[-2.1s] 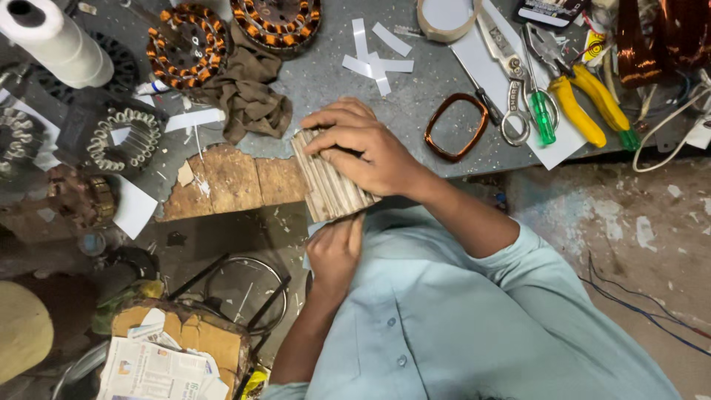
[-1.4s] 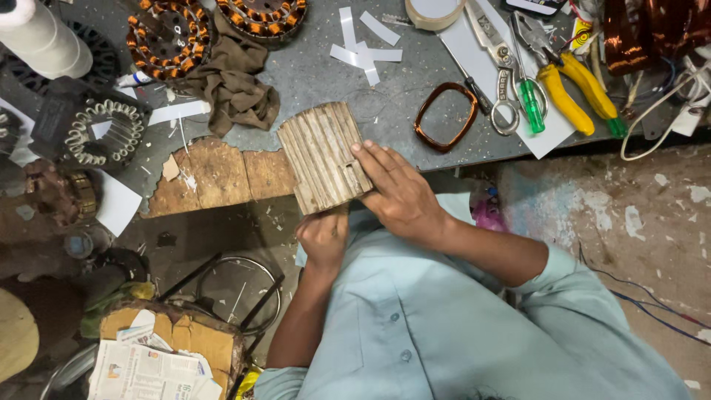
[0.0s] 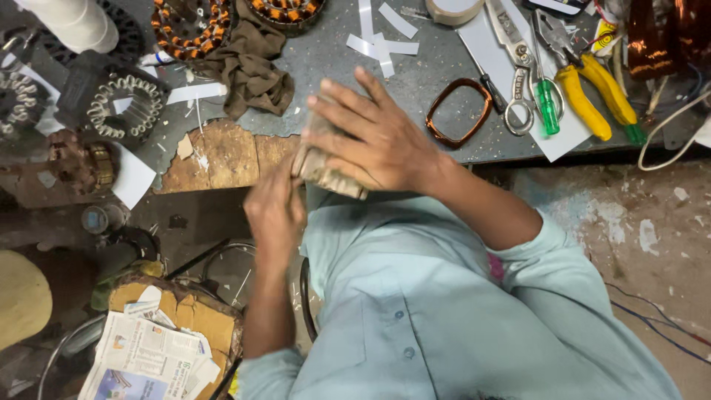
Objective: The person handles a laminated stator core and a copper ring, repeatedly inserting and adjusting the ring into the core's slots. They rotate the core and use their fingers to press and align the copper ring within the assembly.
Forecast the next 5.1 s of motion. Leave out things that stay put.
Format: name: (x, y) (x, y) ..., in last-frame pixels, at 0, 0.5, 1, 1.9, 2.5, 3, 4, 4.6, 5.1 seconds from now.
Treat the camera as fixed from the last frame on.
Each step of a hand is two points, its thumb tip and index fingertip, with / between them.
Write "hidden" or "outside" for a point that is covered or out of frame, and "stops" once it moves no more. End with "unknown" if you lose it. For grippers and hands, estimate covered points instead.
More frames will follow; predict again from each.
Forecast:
ribbed metal stator housing: (331, 161) (326, 145) (335, 146) (334, 147) (333, 149) (335, 148) (316, 126) stops
copper wire coil ring: (459, 112) (459, 112) (459, 112) (459, 112) (459, 112) (459, 112) (450, 106) (503, 191) (499, 185)
left hand: (293, 178)/(292, 151) (290, 144)/(290, 134) (291, 144)/(279, 121) (298, 137)/(305, 118) (302, 152)/(296, 123) (268, 143)/(259, 117) (297, 160)/(243, 122) (418, 188)/(407, 164) (400, 156)/(368, 128)
right hand: (329, 170)/(309, 136) (301, 182)/(315, 119) (378, 124)/(355, 88) (357, 126)/(354, 101) (363, 132)/(359, 103) (388, 129)/(381, 87) (478, 78)/(483, 70) (542, 172)/(549, 163) (541, 168)/(548, 162)

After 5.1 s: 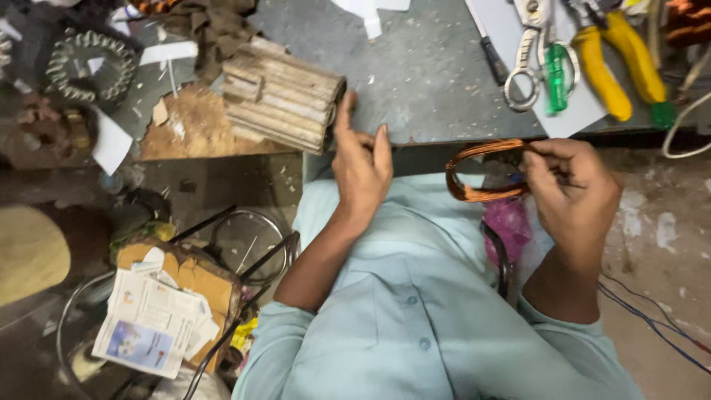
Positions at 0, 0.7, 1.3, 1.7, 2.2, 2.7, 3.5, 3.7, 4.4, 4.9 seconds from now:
copper wire coil ring: (492, 170) (507, 166) (422, 201) (410, 187) (396, 188) (408, 200) (400, 224) (395, 237) (404, 204) (418, 202)
left hand: (380, 132)/(345, 100) (395, 262)/(403, 251) (402, 208)/(414, 195) (364, 179)/(379, 192) (352, 175)/(366, 189) (368, 183)/(380, 201) (368, 252)/(354, 228) (358, 263)/(343, 243) (357, 223)/(361, 211) (405, 205)/(410, 185)
right hand: (534, 154)/(543, 147) (551, 156)/(559, 144) (454, 184)/(444, 196) (439, 200)/(425, 191) (524, 176)/(519, 181) (428, 238)/(420, 188) (440, 248)/(435, 221) (435, 260)/(431, 234) (446, 229)/(454, 211) (428, 222)/(441, 206)

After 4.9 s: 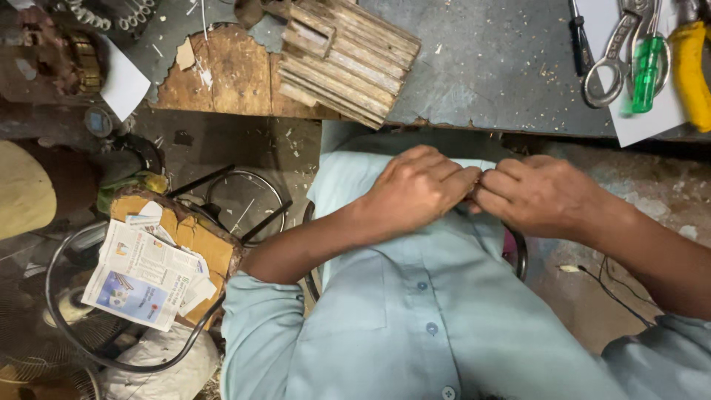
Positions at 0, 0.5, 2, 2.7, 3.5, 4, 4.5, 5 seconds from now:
copper wire coil ring: (473, 191) (463, 182) (479, 194) (479, 188) (593, 171) (538, 58) (534, 76) (532, 71)
left hand: (460, 193)/(469, 173) (428, 212)/(439, 184) (460, 198)/(465, 178) (462, 218)/(466, 190) (632, 186)/outside (519, 37)/(561, 16) (502, 37)/(538, 8) (521, 50)/(559, 17)
right hand: (480, 213)/(497, 198) (497, 206)/(502, 192) (490, 216)/(499, 201) (504, 214)/(511, 197) (595, 174)/(592, 151) (535, 105)/(551, 96) (531, 118)/(553, 106) (527, 113)/(549, 104)

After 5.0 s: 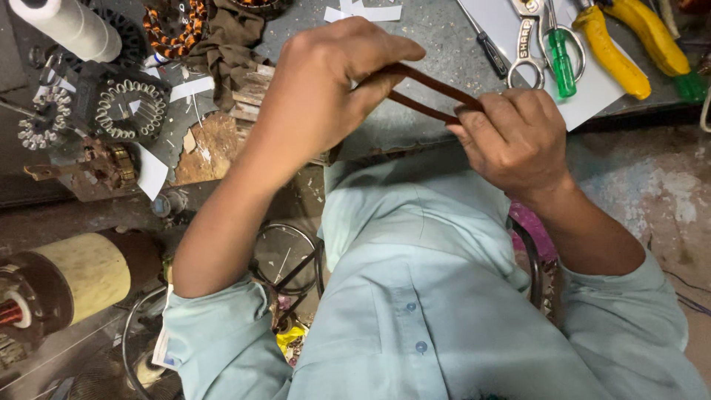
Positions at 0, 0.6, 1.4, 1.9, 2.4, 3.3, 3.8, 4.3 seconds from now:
ribbed metal stator housing: (253, 102) (253, 102) (253, 102) (253, 102) (253, 102) (253, 102) (287, 118) (278, 113)
copper wire coil ring: (428, 93) (383, 63) (358, 74) (356, 75) (360, 75) (351, 99) stops
left hand: (395, 83)/(411, 52) (370, 70)/(379, 40) (303, 72)/(329, 41) (307, 76)/(329, 41) (320, 127)/(255, 68) (283, 173)/(205, 132) (250, 132)/(259, 128) (266, 124)/(267, 117)
right hand: (452, 126)/(468, 114) (358, 80)/(373, 54) (366, 95)/(369, 82) (366, 96)/(366, 83) (367, 103)/(371, 90) (372, 101)/(382, 102) (352, 132)/(352, 122) (339, 132)/(340, 117)

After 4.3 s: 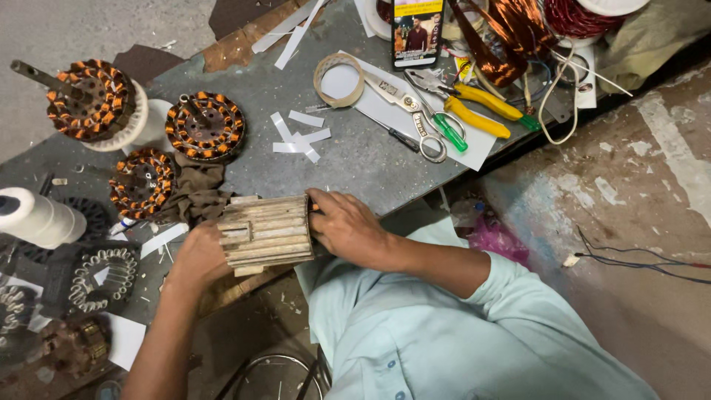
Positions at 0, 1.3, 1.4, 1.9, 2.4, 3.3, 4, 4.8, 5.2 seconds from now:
ribbed metal stator housing: (267, 232) (257, 242) (256, 244) (261, 240) (266, 235) stops
copper wire coil ring: (313, 208) (294, 235) hidden hidden hidden hidden hidden hidden hidden
left hand: (243, 250)/(243, 245) (216, 281)/(216, 266) (210, 285)/(216, 265) (234, 268)/(228, 260) (235, 260)/(229, 259) (241, 257)/(239, 249) (220, 265)/(214, 266) (239, 264)/(240, 252) (243, 258)/(245, 245)

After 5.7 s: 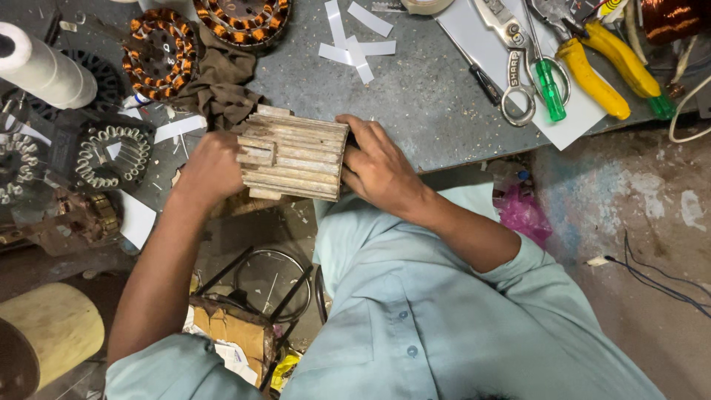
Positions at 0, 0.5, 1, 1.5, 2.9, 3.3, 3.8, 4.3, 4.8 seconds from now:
ribbed metal stator housing: (293, 156) (293, 155) (291, 154) (292, 154) (292, 153) (290, 155) (281, 160) (252, 176) (246, 178)
left hand: (241, 164)/(238, 164) (247, 163)/(240, 160) (259, 168)/(263, 155) (261, 161)/(264, 150) (271, 163)/(279, 136) (248, 172)/(244, 163) (224, 187)/(222, 164) (211, 178)/(202, 158) (206, 174)/(201, 150)
right hand: (340, 169)/(338, 150) (338, 167)/(335, 146) (341, 169)/(333, 140) (340, 170)/(341, 152) (341, 174)/(343, 153) (339, 170)/(341, 154) (335, 170)/(339, 160) (338, 174)/(344, 171) (332, 175)/(339, 171)

